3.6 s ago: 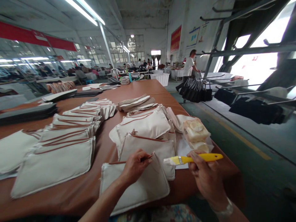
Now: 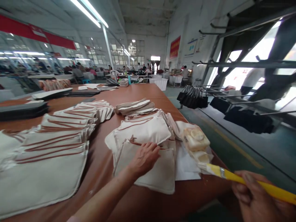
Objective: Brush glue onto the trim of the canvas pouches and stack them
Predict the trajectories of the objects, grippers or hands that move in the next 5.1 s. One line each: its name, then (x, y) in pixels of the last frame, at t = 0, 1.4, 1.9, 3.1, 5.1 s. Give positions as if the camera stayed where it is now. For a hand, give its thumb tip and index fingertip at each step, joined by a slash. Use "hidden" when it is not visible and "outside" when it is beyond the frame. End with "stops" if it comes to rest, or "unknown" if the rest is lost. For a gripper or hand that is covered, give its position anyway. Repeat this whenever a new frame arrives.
yellow-handled glue brush: hidden (236, 173) (215, 169) (233, 186) (252, 189)
cream canvas pouch with brown trim: (146, 166) (158, 179) (162, 189) (155, 175) (144, 189)
left hand: (157, 156)/(158, 152) (173, 161)/(167, 170) (171, 171)/(172, 174) (173, 201)/(175, 198) (151, 172)/(150, 174)

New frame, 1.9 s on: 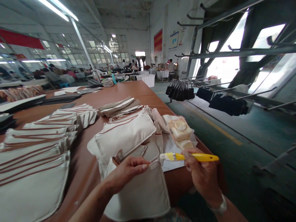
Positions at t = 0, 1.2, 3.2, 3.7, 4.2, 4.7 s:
yellow-handled glue brush: (190, 157) (199, 171) (219, 168) (183, 156) (171, 155) (175, 152)
cream canvas pouch with brown trim: (138, 188) (126, 178) (113, 199) (117, 200) (116, 209) (119, 206)
left hand: (150, 167)/(153, 169) (150, 197)/(153, 193) (133, 172)/(132, 174) (141, 173)/(139, 171) (142, 178)/(140, 184) (141, 182)/(137, 183)
right hand: (186, 155)/(182, 157) (189, 168)/(189, 178) (217, 160)/(219, 168) (180, 151)/(178, 154) (163, 153)/(161, 158) (171, 148)/(169, 153)

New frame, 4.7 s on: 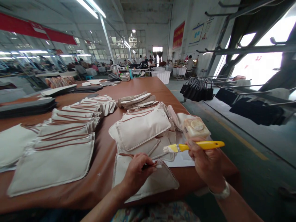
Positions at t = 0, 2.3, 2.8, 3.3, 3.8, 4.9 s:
yellow-handled glue brush: (194, 146) hidden hidden hidden (209, 147) (197, 157)
cream canvas pouch with brown trim: (144, 178) (30, 185) (72, 163) stops
cream canvas pouch with brown trim: (142, 128) (142, 128) (142, 128) (147, 128) (146, 161) (152, 180)
left hand: (156, 167)/(152, 167) (71, 160)/(75, 157) (134, 122)/(133, 118) (153, 113)/(149, 113) (151, 142)/(146, 146) (167, 160)/(167, 163)

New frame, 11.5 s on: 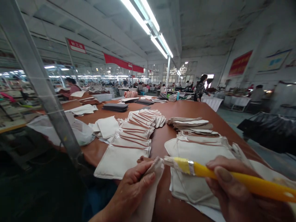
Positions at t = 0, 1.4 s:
yellow-handled glue brush: (227, 176) (265, 184)
cream canvas pouch with brown trim: (147, 191) (183, 207)
left hand: (157, 173)/(161, 164) (191, 180)/(194, 185)
right hand: (211, 168)/(207, 169) (254, 176)/(245, 182)

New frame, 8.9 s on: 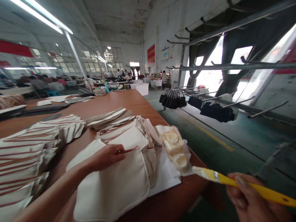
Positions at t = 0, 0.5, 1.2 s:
yellow-handled glue brush: (243, 185) (191, 158) (195, 172)
cream canvas pouch with brown trim: (112, 183) (107, 195) (114, 202)
left hand: (125, 157)/(123, 159) (130, 171)/(130, 168) (141, 172)/(140, 178)
right hand: (238, 175)/(231, 177) (187, 157)/(187, 160) (191, 172)/(188, 171)

